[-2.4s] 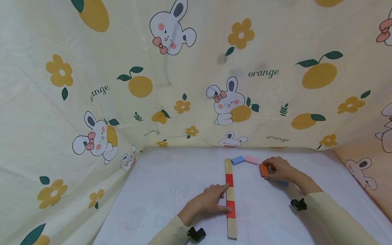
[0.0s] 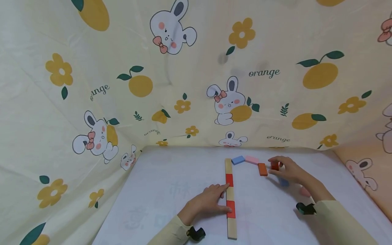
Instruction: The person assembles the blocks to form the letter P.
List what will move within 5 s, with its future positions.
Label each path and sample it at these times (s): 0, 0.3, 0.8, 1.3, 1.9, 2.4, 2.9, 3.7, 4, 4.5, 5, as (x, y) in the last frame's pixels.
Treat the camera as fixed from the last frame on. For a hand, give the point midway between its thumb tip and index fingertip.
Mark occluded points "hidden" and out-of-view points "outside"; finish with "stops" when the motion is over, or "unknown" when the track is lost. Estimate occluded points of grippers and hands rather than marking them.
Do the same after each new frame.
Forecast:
small pink block: (304, 192) (304, 192) (304, 192) (304, 192) (307, 191) (297, 188) (276, 184) (251, 182) (245, 184) (238, 184) (237, 184)
right hand: (272, 167) (281, 173) (297, 182) (307, 189) (308, 191) (300, 187) (279, 185) (254, 183) (247, 185) (241, 185) (240, 185)

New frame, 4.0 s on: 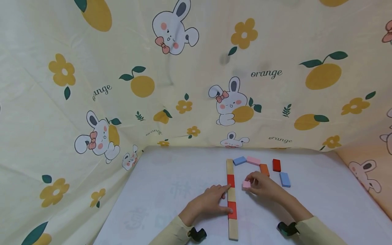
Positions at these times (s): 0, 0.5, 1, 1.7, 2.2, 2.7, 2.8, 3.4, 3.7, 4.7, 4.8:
right hand: (249, 186) (242, 186) (241, 186) (249, 181) (275, 177) (289, 177) (290, 178) (288, 179) stops

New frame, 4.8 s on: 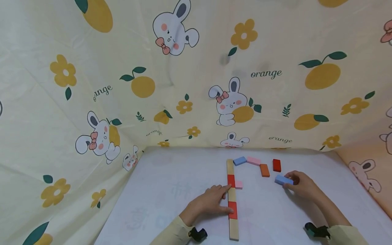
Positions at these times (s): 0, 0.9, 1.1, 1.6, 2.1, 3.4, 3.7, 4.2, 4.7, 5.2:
blue block: (284, 180) (263, 182) (260, 182) (253, 183) stops
right hand: (288, 181) (267, 183) (263, 183) (257, 184) (254, 184) (253, 185) (253, 185) (261, 175) (276, 165) (281, 166)

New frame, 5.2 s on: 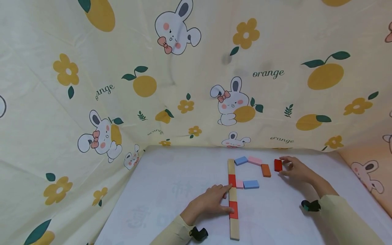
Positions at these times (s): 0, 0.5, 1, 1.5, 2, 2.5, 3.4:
red block: (278, 165) (278, 165) (281, 166) (278, 171) (274, 177) (269, 180) (266, 182)
right hand: (283, 166) (284, 167) (287, 168) (283, 174) (279, 180) (275, 183) (272, 184)

